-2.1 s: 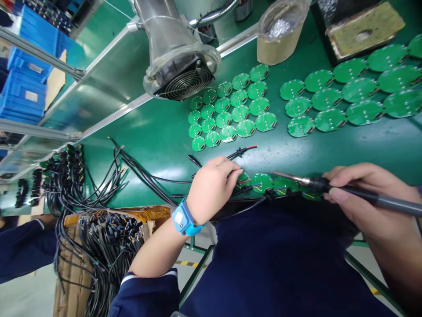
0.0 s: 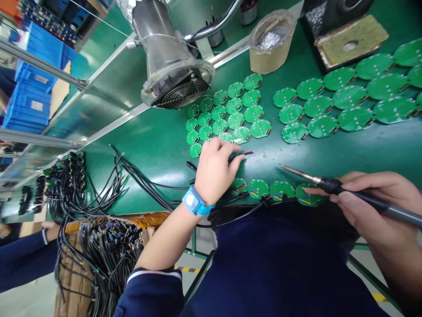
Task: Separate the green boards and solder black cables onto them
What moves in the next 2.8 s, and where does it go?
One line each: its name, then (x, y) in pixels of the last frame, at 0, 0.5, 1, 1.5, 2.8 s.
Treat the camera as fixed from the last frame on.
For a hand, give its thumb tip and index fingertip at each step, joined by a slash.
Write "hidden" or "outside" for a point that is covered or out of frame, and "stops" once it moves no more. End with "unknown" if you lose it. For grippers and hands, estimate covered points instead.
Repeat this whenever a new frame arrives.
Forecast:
soldering iron: (353, 193) (365, 200) (359, 202) (355, 203) (353, 201)
short black cable with red wire tip: (233, 156) (211, 193) (210, 195) stops
left hand: (242, 159)/(240, 152) (263, 188)/(261, 188) (264, 188)/(259, 190) (265, 189)/(258, 190) (261, 185)/(260, 191)
right hand: (336, 198)/(349, 191) (329, 197)/(335, 192) (319, 199)/(324, 195) stops

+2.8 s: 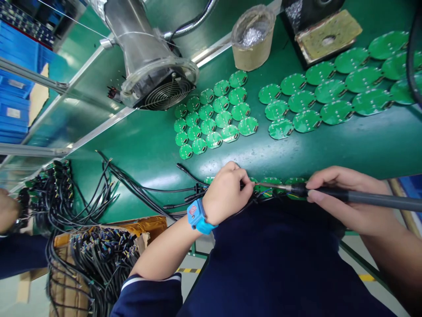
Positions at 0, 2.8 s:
soldering iron: (336, 194) outside
left hand: (251, 183)/(251, 188) (256, 181)/(255, 165)

